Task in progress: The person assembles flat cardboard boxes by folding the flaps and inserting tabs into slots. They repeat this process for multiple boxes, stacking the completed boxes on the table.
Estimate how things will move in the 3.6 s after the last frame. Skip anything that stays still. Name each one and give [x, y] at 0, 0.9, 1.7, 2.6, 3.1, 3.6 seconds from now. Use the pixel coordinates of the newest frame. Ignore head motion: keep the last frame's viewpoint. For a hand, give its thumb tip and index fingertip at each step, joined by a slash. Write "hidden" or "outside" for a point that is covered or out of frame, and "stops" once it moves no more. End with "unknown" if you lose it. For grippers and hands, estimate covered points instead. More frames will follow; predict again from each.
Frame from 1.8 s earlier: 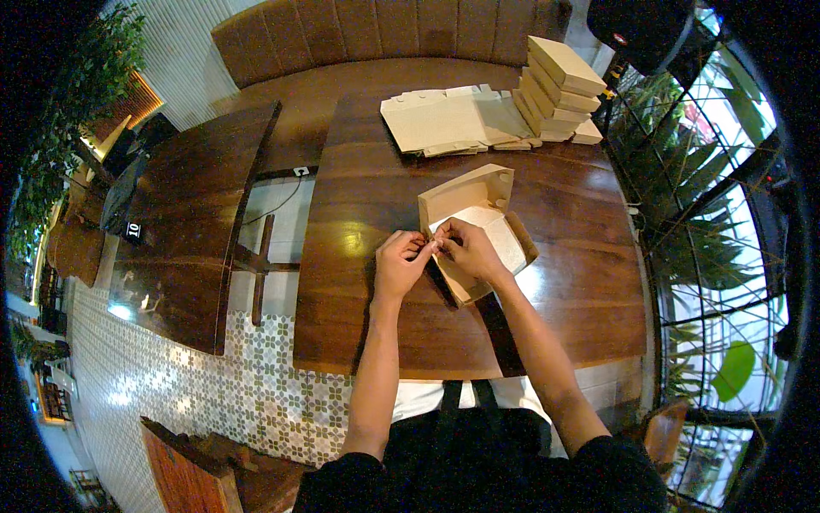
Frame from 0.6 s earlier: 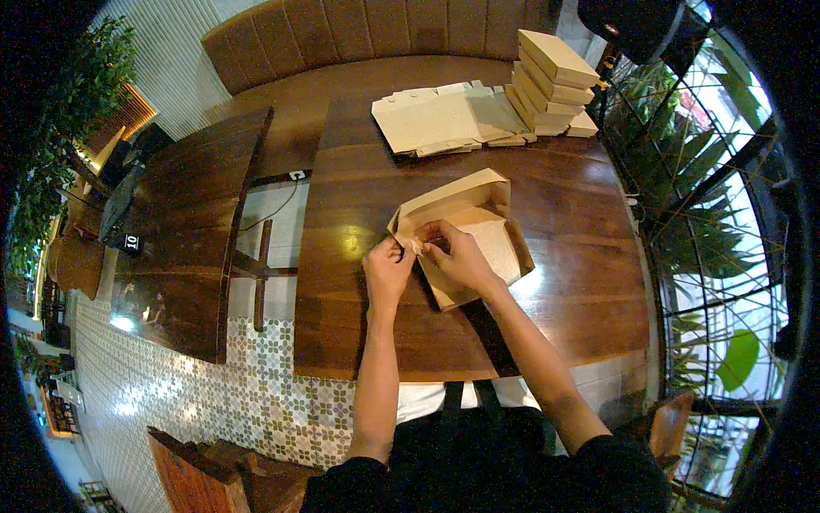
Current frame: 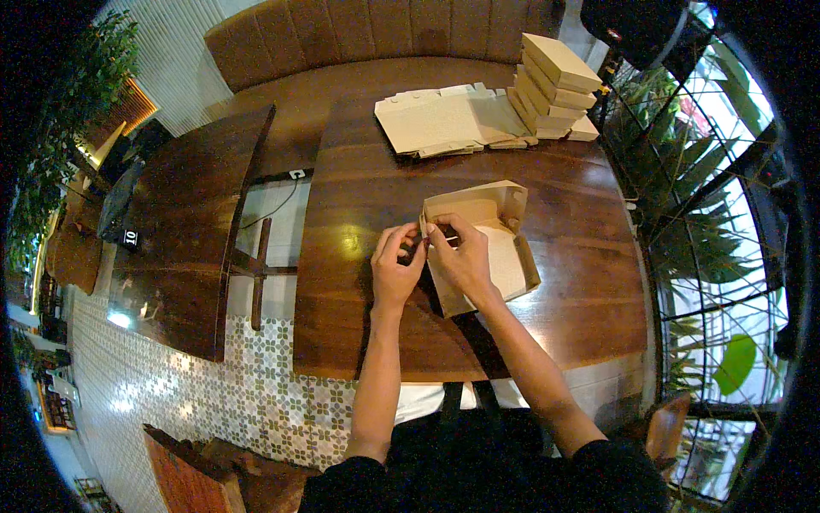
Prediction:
brown cardboard box: [483, 242] [475, 236] [472, 224] [467, 222] [475, 235] [460, 217]
left hand: [421, 241]/[414, 227] [417, 228]/[410, 222] [417, 232]/[412, 231] [424, 242]/[415, 244] [419, 234]/[407, 226] [398, 236]/[373, 225]
right hand: [432, 228]/[435, 223] [432, 228]/[433, 220] [431, 231]/[432, 221] [432, 241]/[432, 234] [427, 233]/[426, 229] [531, 271]/[541, 253]

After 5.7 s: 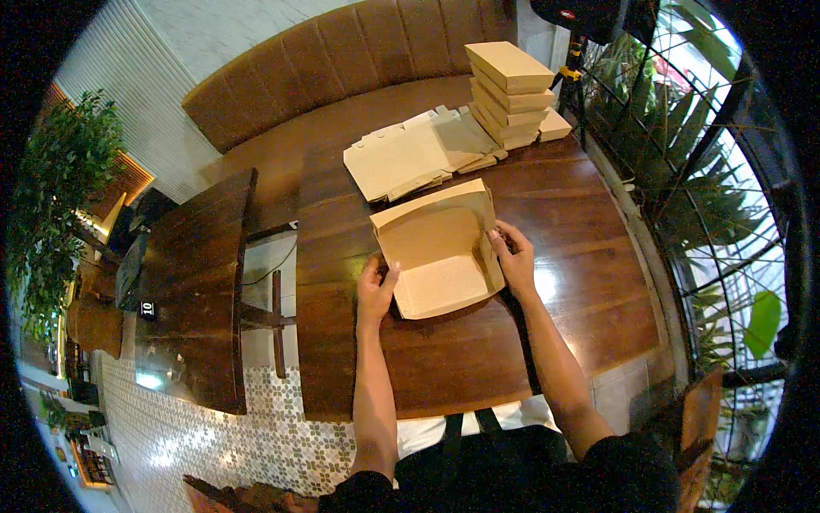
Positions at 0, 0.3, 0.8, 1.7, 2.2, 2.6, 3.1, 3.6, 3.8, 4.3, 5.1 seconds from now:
brown cardboard box: [437, 250] [438, 248] [447, 258] [435, 252] [443, 255] [445, 255] [448, 265] [455, 281] [461, 274] stops
left hand: [399, 266]/[393, 256] [387, 264]/[382, 253] [380, 268]/[388, 252] [417, 293]/[389, 249] [424, 308]/[401, 253] [435, 324]/[412, 254] [425, 315]/[416, 264] [405, 296]/[410, 278] [418, 297]/[413, 269] [424, 300]/[412, 261] [424, 294]/[422, 268]
right hand: [490, 234]/[492, 221] [495, 236]/[495, 226] [503, 234]/[491, 228] [476, 271]/[487, 225] [481, 264]/[490, 226] [487, 251]/[496, 218] [488, 260]/[495, 227] [497, 252]/[507, 226] [503, 245]/[509, 225] [498, 250]/[500, 219] [499, 247]/[505, 218]

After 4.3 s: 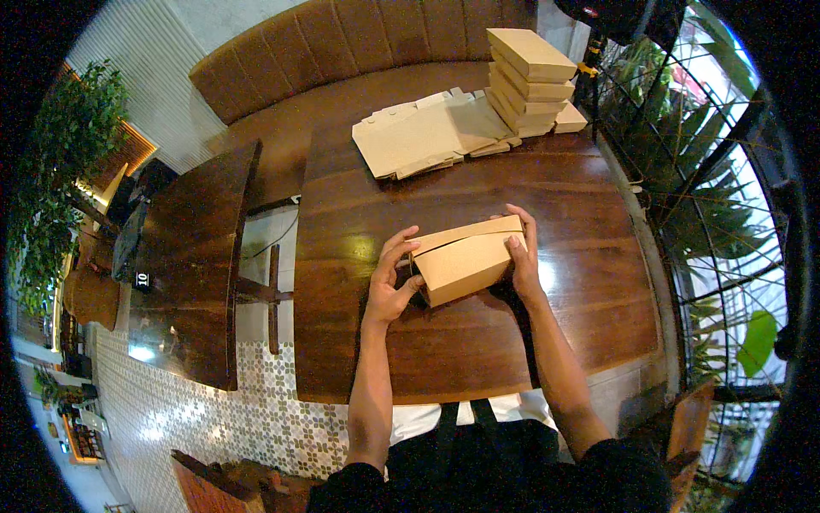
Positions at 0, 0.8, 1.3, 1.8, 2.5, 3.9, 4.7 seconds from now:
brown cardboard box: [466, 258] [465, 252] [469, 247] [469, 239] [467, 240] [449, 228] [450, 226]
left hand: [429, 282]/[418, 241] [429, 276]/[429, 249] [443, 273]/[433, 236] [436, 258]/[419, 236] [436, 257]/[431, 236] [421, 263]/[410, 228] [414, 240]/[396, 220]
right hand: [507, 237]/[510, 206] [509, 234]/[516, 206] [511, 233]/[521, 206] [506, 234]/[520, 208] [505, 237]/[520, 209] [497, 244]/[487, 231] [485, 231]/[494, 202]

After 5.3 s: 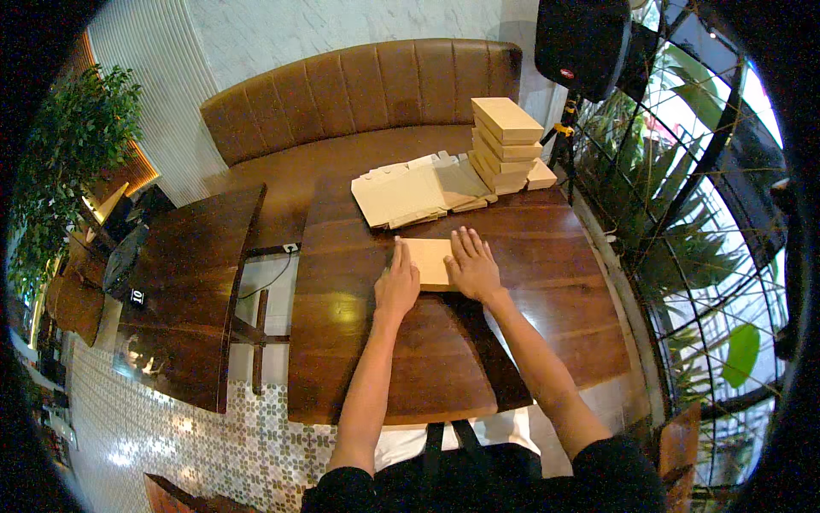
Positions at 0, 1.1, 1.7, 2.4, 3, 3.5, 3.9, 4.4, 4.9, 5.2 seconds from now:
brown cardboard box: [433, 263] [580, 221] [538, 158] [545, 165] stops
left hand: [414, 263]/[403, 241] [498, 299]/[498, 279] [496, 301]/[499, 286] [454, 243]/[453, 242] [381, 227]/[376, 220] [381, 230]/[379, 223] [373, 210]/[372, 208] [375, 188]/[379, 180] [376, 195]/[381, 193] [378, 198]/[384, 193]
right hand: [447, 258]/[454, 233] [591, 245]/[589, 247] [544, 166]/[549, 176] [528, 292]/[540, 269] stops

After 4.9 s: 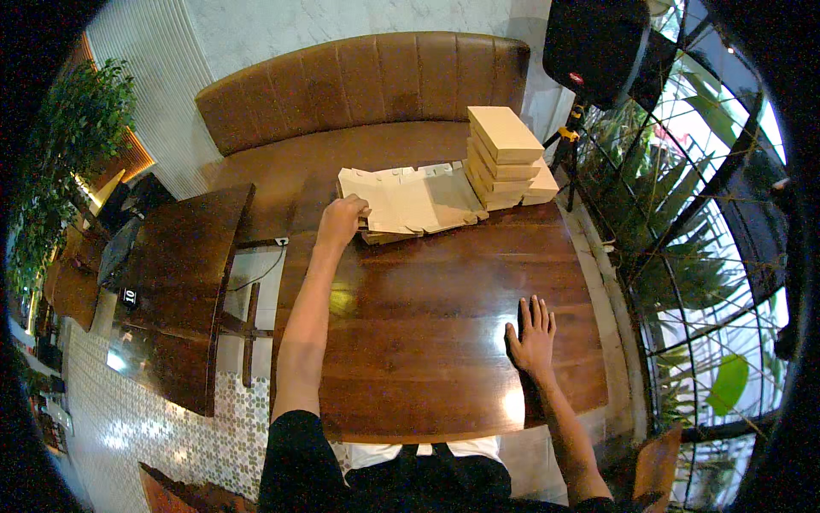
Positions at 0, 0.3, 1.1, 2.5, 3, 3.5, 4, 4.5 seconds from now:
flat cardboard box blank: [410, 199] [413, 196] [412, 198] [394, 278] [470, 325] [417, 343] stops
left hand: [360, 210]/[365, 208] [361, 214]/[367, 209] [354, 220]/[344, 207] [356, 229]/[357, 224] [359, 264]/[359, 254] [384, 323]/[374, 296] [434, 306]/[432, 278] [429, 303]/[433, 278]
right hand: [510, 324]/[527, 299] [510, 320]/[523, 298] [382, 213]/[385, 214] [413, 354]/[405, 350] [512, 351]/[516, 324] [443, 349]/[447, 332] [440, 307]/[451, 285] [433, 313]/[436, 284]

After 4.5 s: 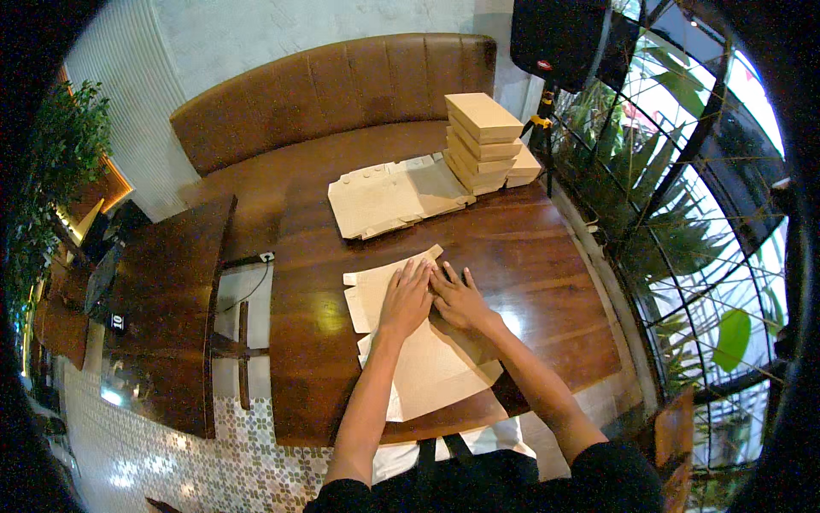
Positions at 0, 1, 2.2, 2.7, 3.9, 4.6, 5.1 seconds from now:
left hand: [428, 292]/[428, 267] [429, 286]/[432, 265] [431, 283]/[431, 263] [431, 282]/[428, 261] [451, 298]/[428, 263] [447, 298]/[427, 262] [443, 292]/[419, 256]
right hand: [433, 302]/[431, 273] [429, 312]/[445, 272] [431, 317]/[439, 281] [471, 309]/[474, 293] [446, 342]/[458, 310] [438, 333]/[448, 302] [462, 320]/[473, 299]

